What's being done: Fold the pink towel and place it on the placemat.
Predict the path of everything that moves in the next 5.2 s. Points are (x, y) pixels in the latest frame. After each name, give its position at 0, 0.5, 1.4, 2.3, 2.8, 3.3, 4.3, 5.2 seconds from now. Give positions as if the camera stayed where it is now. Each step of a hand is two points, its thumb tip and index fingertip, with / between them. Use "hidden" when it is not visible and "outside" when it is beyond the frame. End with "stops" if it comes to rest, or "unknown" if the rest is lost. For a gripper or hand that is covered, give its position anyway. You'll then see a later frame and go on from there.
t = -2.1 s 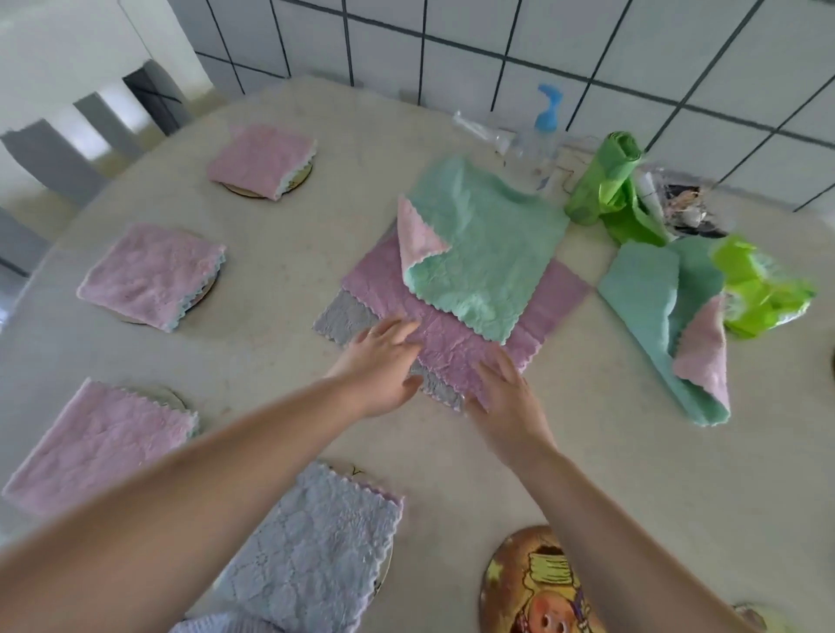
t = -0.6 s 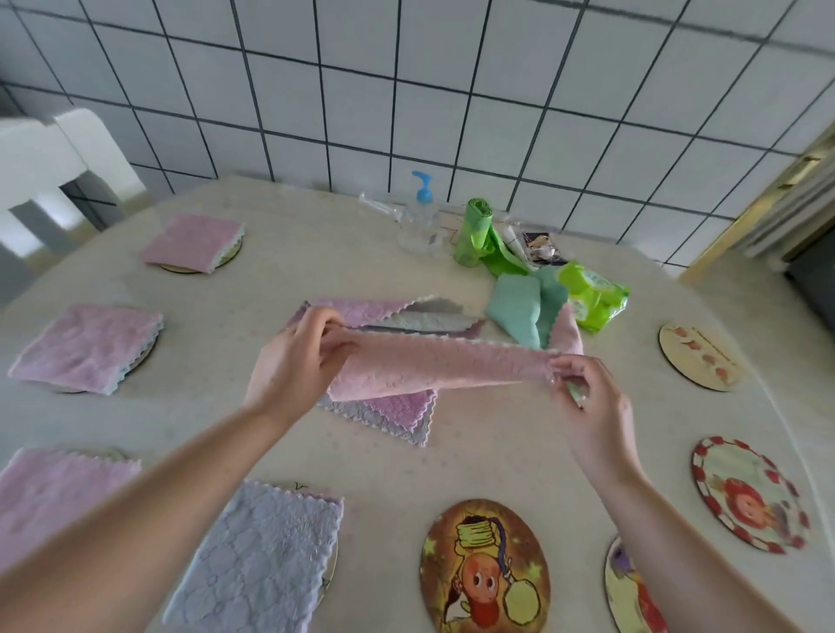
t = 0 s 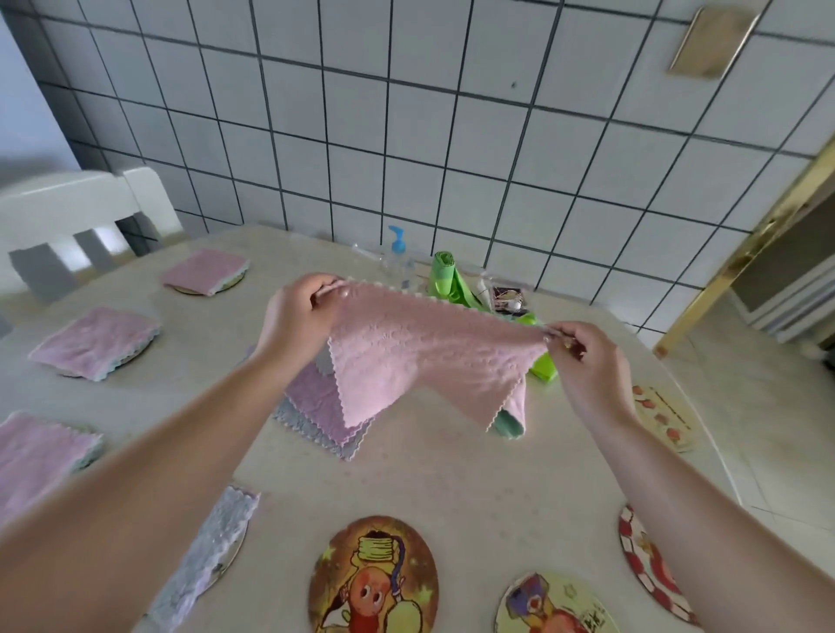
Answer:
pink and mint green towel: (433, 350) (428, 504) (417, 532) (417, 527) (417, 522) (418, 528) (419, 517) (436, 561)
left hand: (344, 287)/(351, 288) (326, 485)/(335, 492) (332, 482)/(340, 486) (340, 466)/(330, 442) (410, 560)/(406, 504) (355, 546)/(364, 508) (406, 572)/(413, 574) (373, 590)/(399, 564)
right hand: (549, 336)/(541, 327) (535, 501)/(527, 524) (508, 493)/(501, 498) (504, 484)/(505, 470) (430, 550)/(439, 512) (477, 522)/(482, 489) (447, 476)/(454, 477) (496, 575)/(467, 555)

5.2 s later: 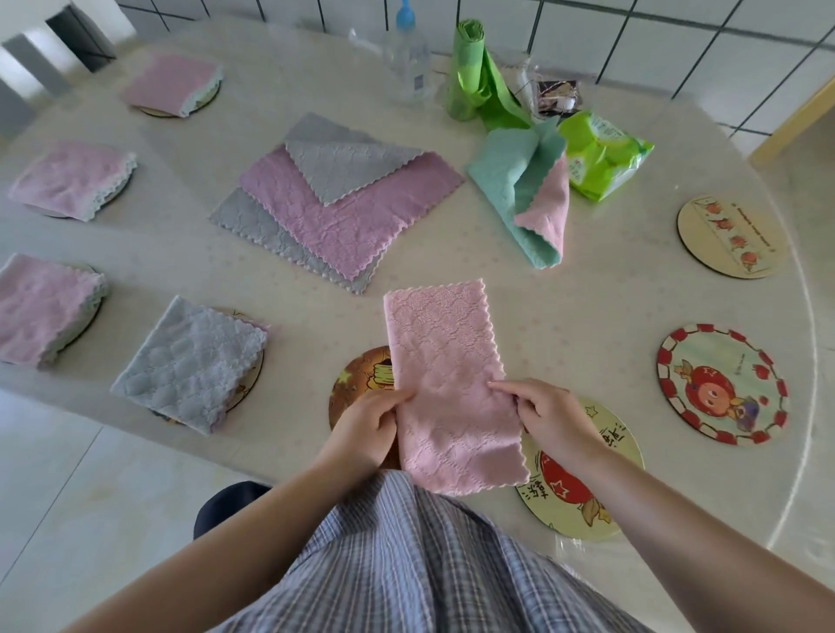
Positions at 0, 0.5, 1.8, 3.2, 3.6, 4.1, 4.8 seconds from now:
pink and mint green towel: (451, 385) (450, 378) (446, 335) (441, 338) (441, 339) (443, 339) (390, 403)
left hand: (389, 408)/(415, 388) (399, 422)/(432, 390) (414, 319)/(405, 332) (447, 345)/(428, 296) (413, 342)/(392, 295) (389, 335)/(400, 306) (342, 383)/(354, 368)
right hand: (515, 397)/(486, 380) (516, 411)/(475, 385) (483, 319)/(490, 331) (453, 322)/(449, 296) (475, 335)/(490, 295) (489, 339)/(483, 321) (426, 423)/(420, 405)

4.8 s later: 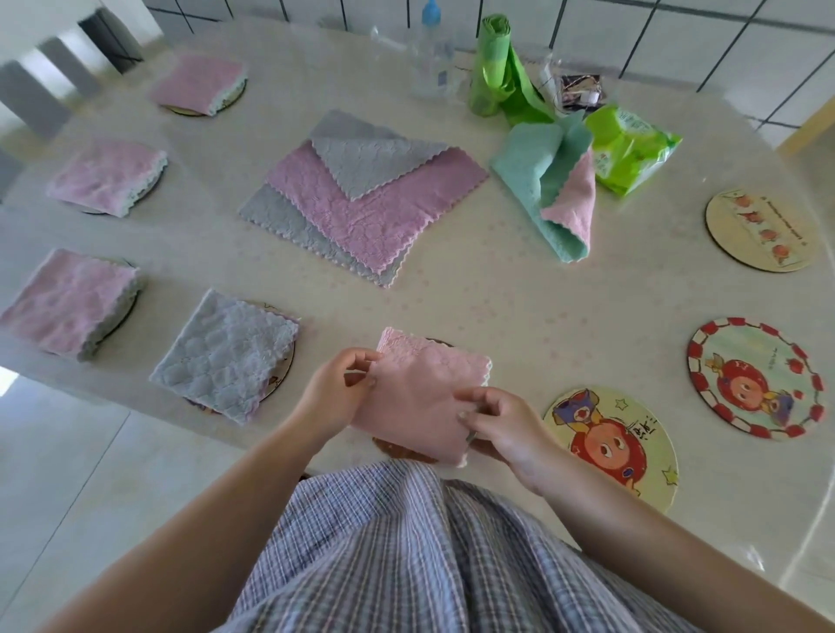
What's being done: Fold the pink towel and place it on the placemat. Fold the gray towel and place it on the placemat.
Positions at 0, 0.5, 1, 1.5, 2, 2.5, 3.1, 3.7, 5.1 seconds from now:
gray and purple towel: (372, 196) (372, 196) (372, 196) (372, 196) (372, 196) (372, 179) (506, 187) (592, 128) (596, 367)
left hand: (374, 374)/(386, 359) (372, 378)/(385, 354) (394, 406)/(405, 371) (310, 282)/(322, 256) (328, 266)/(333, 249) (331, 217)/(323, 190) (392, 101)/(401, 87) (510, 11)/outside (516, 332)/(513, 338)
right hand: (458, 414)/(451, 395) (466, 413)/(462, 380) (441, 413)/(433, 378) (358, 295)/(366, 271) (359, 283)/(361, 257) (372, 233)/(387, 201) (616, 128)/(636, 74) outside (717, 354)/(732, 374)

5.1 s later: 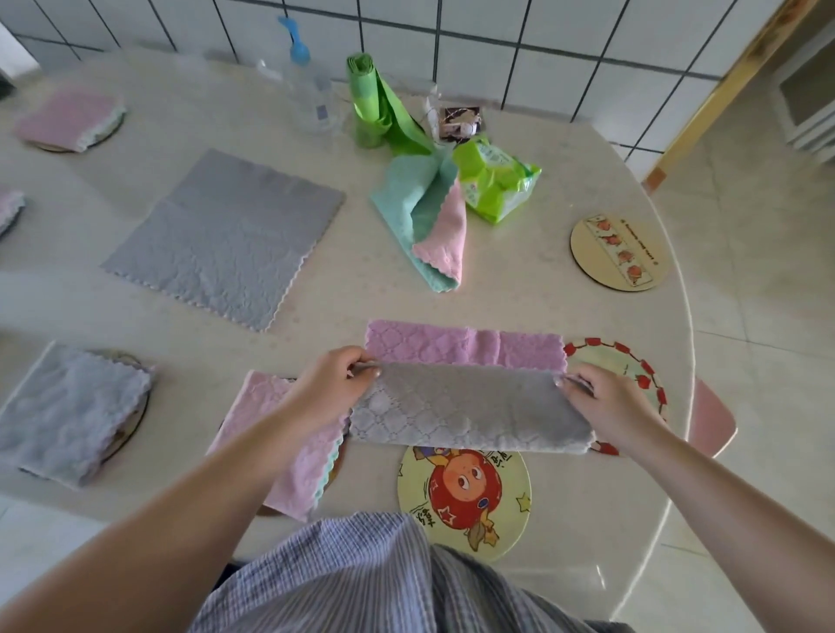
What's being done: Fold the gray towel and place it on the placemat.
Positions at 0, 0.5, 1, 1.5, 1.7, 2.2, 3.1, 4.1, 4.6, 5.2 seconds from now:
gray and purple towel: (470, 394) (465, 386) (463, 384) (464, 377) (468, 380) (465, 375) (468, 391) (459, 404) (460, 397) (461, 372)
left hand: (376, 368)/(375, 375) (384, 330)/(377, 334) (385, 318)/(374, 324) (464, 397)/(461, 360) (448, 387)/(442, 335) (464, 404)/(475, 400) (438, 425)/(446, 425) (414, 449)/(436, 406) (427, 423)/(443, 398) (425, 363)/(401, 317)
right hand: (558, 380)/(568, 400) (548, 341)/(548, 345) (544, 331)/(551, 332) (467, 389)/(476, 360) (495, 398)/(515, 363) (508, 359)/(517, 322) (493, 346)/(496, 344) (529, 449)/(497, 405) (512, 416)/(477, 382) (497, 379)/(491, 384)

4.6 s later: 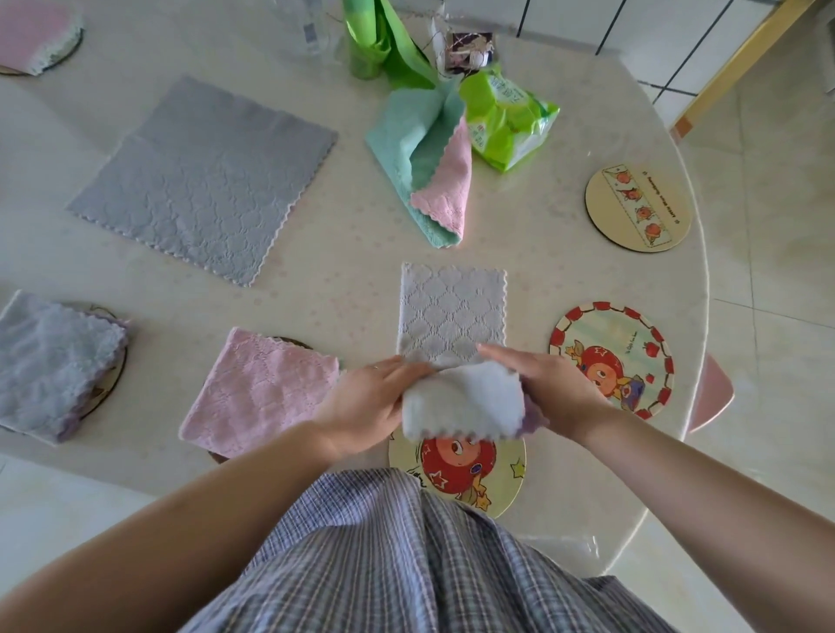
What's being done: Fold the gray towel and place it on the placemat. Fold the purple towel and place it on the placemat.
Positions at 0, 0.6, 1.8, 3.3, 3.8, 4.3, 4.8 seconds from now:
gray and purple towel: (457, 359) (459, 331) (463, 327) (458, 452) (463, 445) (449, 449) (467, 443)
left hand: (421, 387)/(438, 361) (421, 323)/(396, 273) (458, 342)/(445, 292) (400, 440)/(426, 416) (435, 481)/(425, 428) (389, 428)/(405, 406) (185, 313)/(204, 294)
right hand: (510, 382)/(475, 345) (496, 342)/(490, 347) (468, 349)/(493, 307) (511, 477)/(513, 446) (478, 491)/(479, 445) (474, 454)/(467, 429) (252, 340)/(259, 312)

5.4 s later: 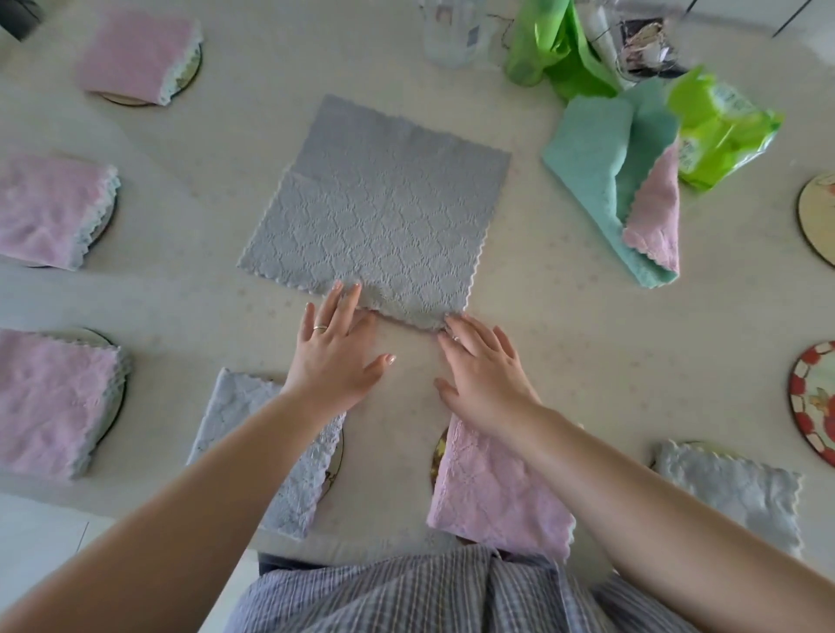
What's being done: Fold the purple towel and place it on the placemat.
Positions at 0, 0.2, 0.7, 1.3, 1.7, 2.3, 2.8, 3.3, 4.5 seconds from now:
gray and purple towel: (384, 211) (383, 210) (456, 265) (627, 361) (784, 432) outside (758, 395) (704, 371) (678, 347)
left hand: (388, 353)/(370, 320) (380, 337)/(351, 310) (377, 357)/(359, 336) (514, 386)/(536, 375) (749, 487)/(779, 469) outside (664, 427)/(715, 435) (631, 356)/(664, 354) (715, 371)/(688, 338)
right hand: (435, 376)/(437, 325) (445, 363)/(445, 316) (559, 421)/(559, 368) outside outside outside outside outside (713, 372)/(701, 333)

